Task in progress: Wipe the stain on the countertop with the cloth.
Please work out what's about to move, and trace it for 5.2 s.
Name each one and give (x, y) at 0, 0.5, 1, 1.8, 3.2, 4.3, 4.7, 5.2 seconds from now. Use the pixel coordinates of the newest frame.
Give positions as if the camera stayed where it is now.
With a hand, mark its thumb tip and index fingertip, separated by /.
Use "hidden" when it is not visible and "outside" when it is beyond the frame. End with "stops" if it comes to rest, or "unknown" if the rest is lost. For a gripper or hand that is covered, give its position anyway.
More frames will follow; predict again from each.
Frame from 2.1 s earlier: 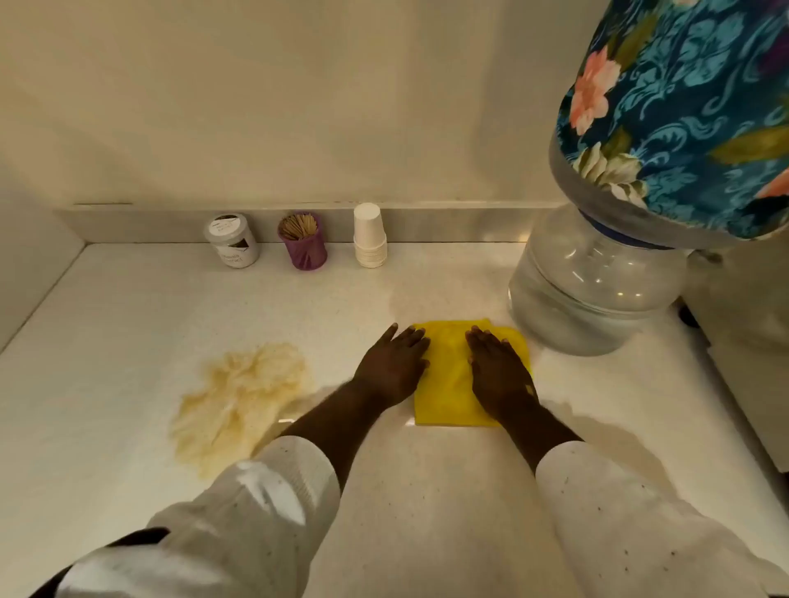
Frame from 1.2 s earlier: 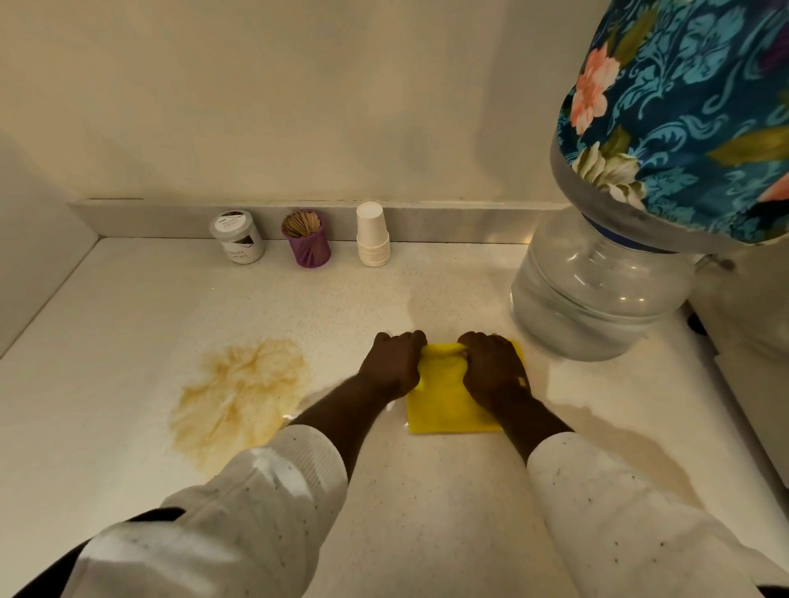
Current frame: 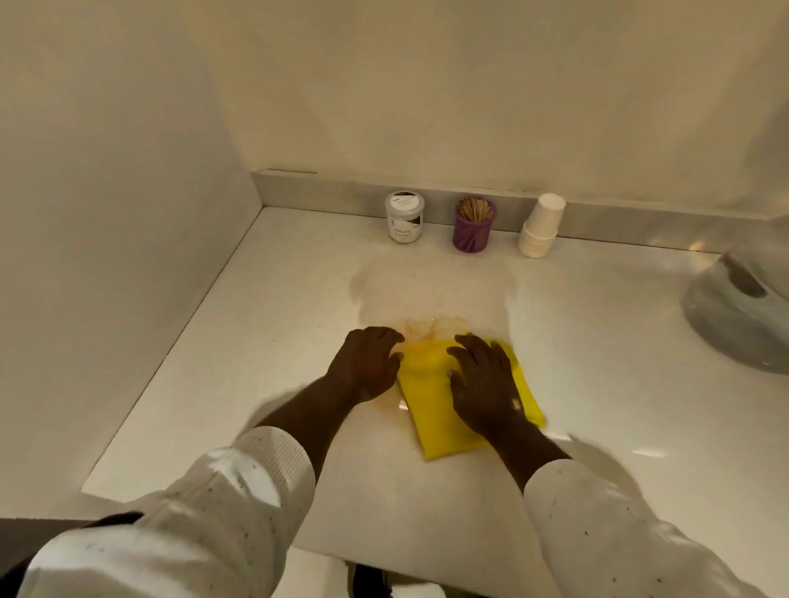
yellow cloth: (466, 397) (470, 368) (411, 341) (435, 363) (419, 351) (528, 420) (440, 422) (357, 379)
left hand: (399, 356)/(398, 339) (351, 342)/(347, 311) (345, 336)/(342, 311) (329, 349)/(323, 317) (350, 345)/(339, 315) (353, 357)/(331, 318) (335, 364)/(311, 327) (312, 328)/(290, 297)
right hand: (453, 375)/(451, 358) (430, 361)/(451, 330) (370, 343)/(388, 310) (385, 356)/(411, 325) (381, 349)/(403, 315) (476, 406)/(509, 376) (393, 425)/(417, 381) (312, 388)/(329, 343)

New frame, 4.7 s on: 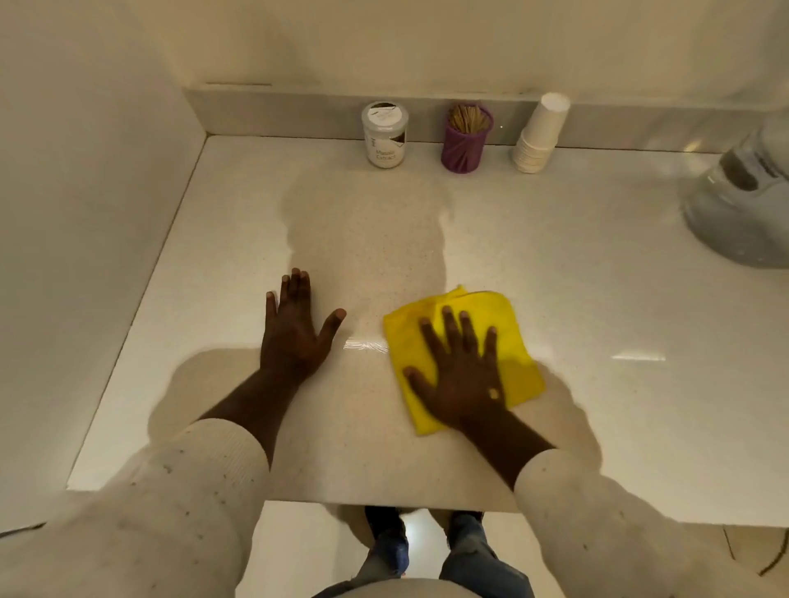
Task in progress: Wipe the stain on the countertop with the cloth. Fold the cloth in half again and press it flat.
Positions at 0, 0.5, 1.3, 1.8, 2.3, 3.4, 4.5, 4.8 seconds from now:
yellow cloth: (461, 358) (364, 325) (450, 234) (430, 301) (451, 371) (516, 373) (637, 324) (660, 291)
left hand: (338, 312)/(302, 274) (304, 275)/(269, 242) (310, 273)/(291, 240) (311, 275)/(294, 243) (372, 307)/(357, 274) (478, 349)/(467, 332) (596, 279)/(600, 274) (617, 254)/(620, 241)
right hand: (411, 368)/(430, 319) (315, 341)/(324, 290) (409, 233)/(435, 206) (382, 303)/(407, 267) (405, 376)/(428, 328) (544, 351)/(539, 336) (708, 302)/(681, 284) (717, 267)/(691, 252)

